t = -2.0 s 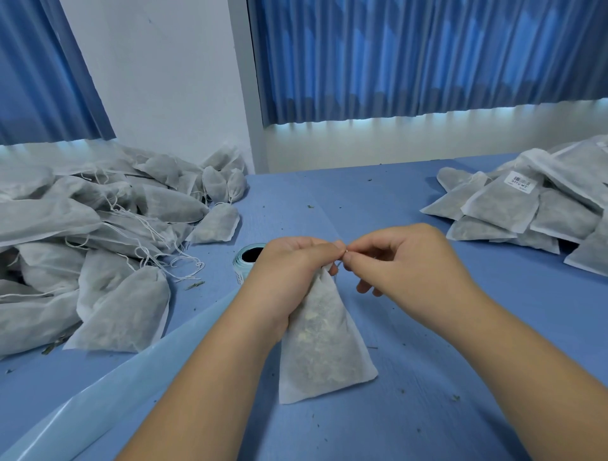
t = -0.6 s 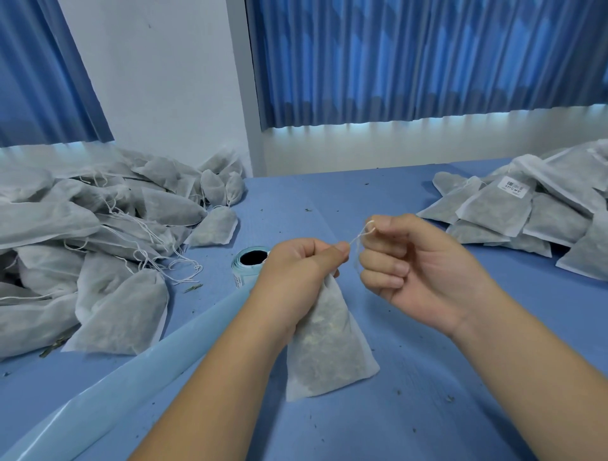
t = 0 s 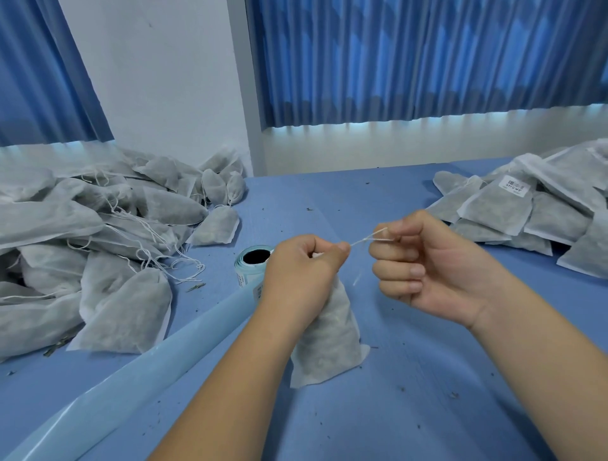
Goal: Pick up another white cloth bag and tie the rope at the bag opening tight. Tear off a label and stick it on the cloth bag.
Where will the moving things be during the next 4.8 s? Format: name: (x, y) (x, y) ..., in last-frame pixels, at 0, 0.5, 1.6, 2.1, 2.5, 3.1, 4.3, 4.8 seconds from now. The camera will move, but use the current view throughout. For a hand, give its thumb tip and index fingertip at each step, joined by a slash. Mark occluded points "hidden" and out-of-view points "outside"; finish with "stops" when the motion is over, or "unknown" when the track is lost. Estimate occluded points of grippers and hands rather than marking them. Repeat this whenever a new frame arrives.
white cloth drawstring bag: (328, 333) (367, 315) (325, 290) (187, 333) (213, 349) (209, 349) (328, 295) (324, 301)
white barcode label: hidden (263, 291) (263, 291) (263, 291) (265, 295) (267, 300) (325, 226) (330, 259)
left hand: (345, 243)/(340, 262) (379, 284)/(379, 279) (320, 272)/(329, 275) (169, 319)/(151, 334) (197, 316)/(186, 333) (199, 319)/(188, 333) (326, 273)/(328, 280) (331, 278)/(324, 280)
right hand: (383, 233)/(403, 242) (427, 198)/(443, 206) (339, 285)/(315, 274) (310, 299)/(293, 294) (260, 295)/(242, 273) (280, 291)/(268, 276) (340, 234)/(329, 220) (348, 259)/(334, 259)

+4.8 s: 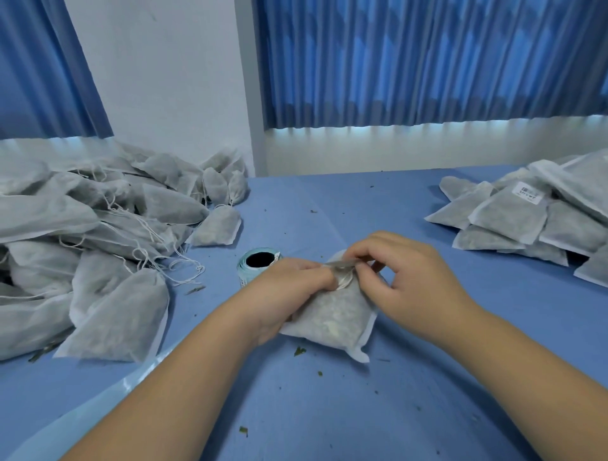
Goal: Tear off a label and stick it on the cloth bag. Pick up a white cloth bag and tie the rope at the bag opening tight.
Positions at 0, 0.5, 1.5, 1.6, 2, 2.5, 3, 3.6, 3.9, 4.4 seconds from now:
white cloth drawstring bag: (334, 310) (328, 307) (347, 279) (344, 276) (529, 230) outside outside hidden hidden hidden
white cloth drawstring bag: (122, 321) (122, 321) (122, 321) (122, 321) (122, 321) (122, 321) (122, 321) (131, 322) (147, 332) (209, 240)
white barcode label: (342, 264) (336, 277) (348, 251) (347, 247) (533, 203) outside outside hidden hidden hidden
left hand: (341, 285)/(333, 286) (340, 260)/(353, 275) (336, 241)/(344, 255) (333, 232)/(343, 251) (433, 205)/(445, 217) outside (475, 197)/(491, 197) (158, 248)/(159, 254) (162, 300)/(144, 282) (203, 215)/(208, 220)
right hand: (360, 265)/(345, 265) (360, 287)/(332, 281) (363, 241)/(348, 261) (347, 268)/(337, 277) (499, 253)/(488, 248) outside (518, 217)/(507, 215) (275, 261)/(265, 251) (272, 265)/(261, 257) (278, 245)/(274, 215)

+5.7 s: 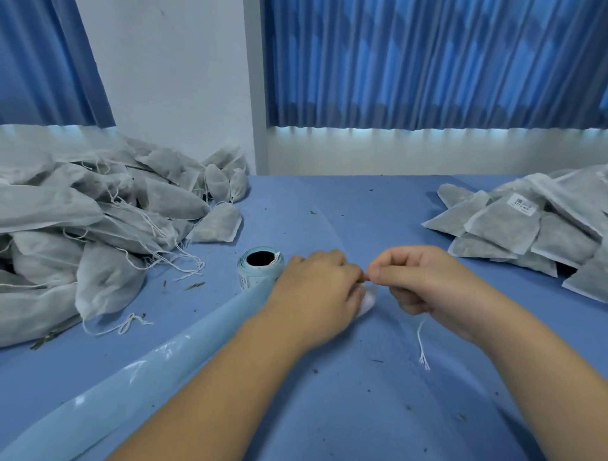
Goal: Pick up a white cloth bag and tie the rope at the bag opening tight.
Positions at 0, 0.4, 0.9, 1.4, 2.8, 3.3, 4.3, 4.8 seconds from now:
white cloth drawstring bag: (363, 304) (284, 311) (327, 320) (314, 329) (308, 329) (312, 336) (309, 337) (312, 343)
left hand: (366, 281)/(355, 280) (397, 292)/(388, 299) (366, 272)/(368, 292) (365, 271)/(358, 289) (351, 273)/(346, 287) (364, 276)/(363, 299) (364, 272)/(360, 285) (365, 272)/(357, 288)
right hand: (366, 276)/(372, 282) (397, 280)/(376, 271) (367, 267)/(369, 273) (365, 255)/(370, 265) (369, 262)/(368, 275) (363, 287)/(361, 296) (365, 275)/(374, 272) (364, 278)/(357, 273)

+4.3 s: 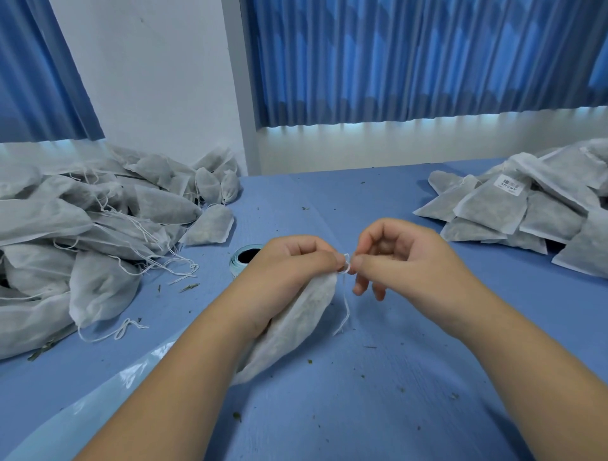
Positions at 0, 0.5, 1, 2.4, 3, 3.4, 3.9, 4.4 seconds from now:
white cloth drawstring bag: (293, 325) (298, 332) (298, 337) (299, 349) (303, 340) (306, 343) (307, 344) (301, 345)
left hand: (349, 260)/(346, 272) (351, 260)/(344, 277) (345, 251)/(348, 271) (345, 250)/(345, 261) (348, 251)/(351, 270) (347, 247)/(346, 268) (358, 247)/(357, 267) (352, 249)/(352, 268)
right hand: (351, 263)/(360, 259) (352, 266)/(343, 262) (354, 267)/(335, 267) (356, 264)/(346, 269) (353, 262)/(349, 253) (357, 265)/(351, 270) (356, 264)/(353, 259) (354, 258)/(358, 252)

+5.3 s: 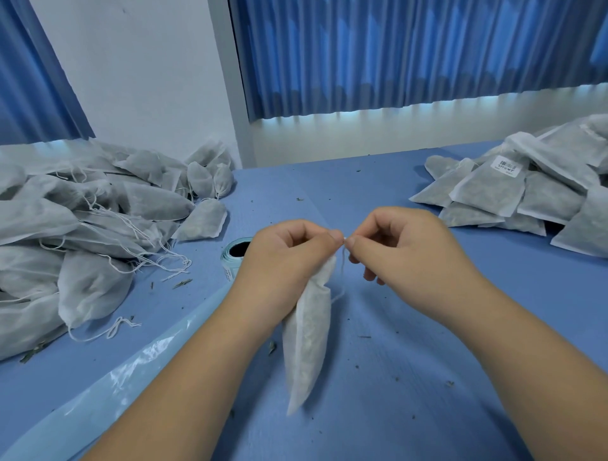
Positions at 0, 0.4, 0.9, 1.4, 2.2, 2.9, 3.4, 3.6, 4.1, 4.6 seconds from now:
white cloth drawstring bag: (308, 333) (302, 329) (301, 328) (297, 324) (301, 332) (305, 334) (309, 334) (300, 323) stops
left hand: (340, 233)/(340, 253) (343, 234)/(345, 253) (335, 234)/(333, 253) (321, 224)/(323, 242) (333, 234)/(335, 254) (339, 235)/(345, 255) (343, 234)/(347, 254) (338, 230)/(335, 246) (335, 230)/(339, 249) (334, 233)/(335, 250)
right hand: (348, 241)/(352, 256) (361, 220)/(365, 221) (365, 231)/(354, 232) (344, 253)/(352, 245) (350, 236)/(361, 239) (363, 213)/(389, 230) (366, 208)/(370, 220) (369, 233)/(378, 241) (339, 274)/(376, 264) (348, 273)/(376, 272)

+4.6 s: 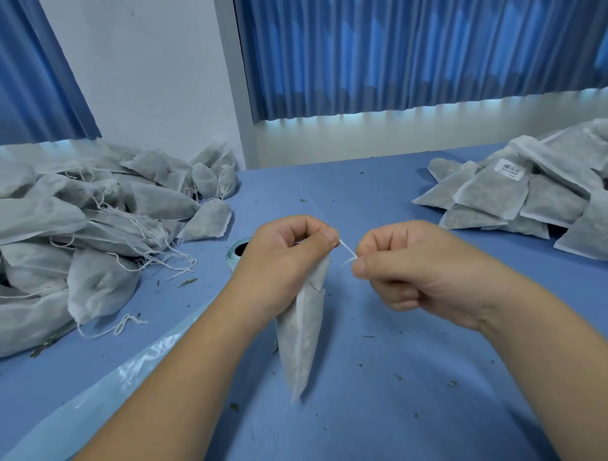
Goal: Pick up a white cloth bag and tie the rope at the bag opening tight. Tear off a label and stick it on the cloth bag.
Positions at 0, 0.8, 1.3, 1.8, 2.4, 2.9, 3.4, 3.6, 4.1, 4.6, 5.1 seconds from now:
white cloth drawstring bag: (302, 321) (297, 323) (306, 323) (353, 290) (326, 268) (226, 341) (157, 351) (140, 344) (188, 324) (194, 334) (195, 328)
label roll with blue backing strip: (238, 254) (238, 254) (238, 254) (238, 254) (238, 254) (238, 254) (221, 266) (223, 264) (226, 265) (227, 263) (232, 264)
white barcode label: hidden hidden hidden hidden hidden hidden (162, 304) (162, 304) (162, 304) (171, 308) (180, 312)
left hand: (339, 233)/(340, 250) (336, 236)/(335, 252) (345, 240)/(353, 265) (354, 250)/(343, 270) (325, 245)/(334, 248) (199, 303)/(201, 323) (141, 311)/(122, 331) (121, 299)/(103, 321) (167, 294)/(168, 302) (181, 302)/(191, 307) (178, 297)/(188, 302)
right hand: (353, 272)/(380, 271) (357, 274)/(381, 277) (379, 214)/(416, 216) (363, 219)/(388, 228) (342, 257)/(326, 249) (291, 286)/(280, 264) (251, 278)/(237, 252) (246, 280)/(235, 254) (240, 279)/(227, 258) (220, 296)/(216, 308) (247, 291)/(222, 277)

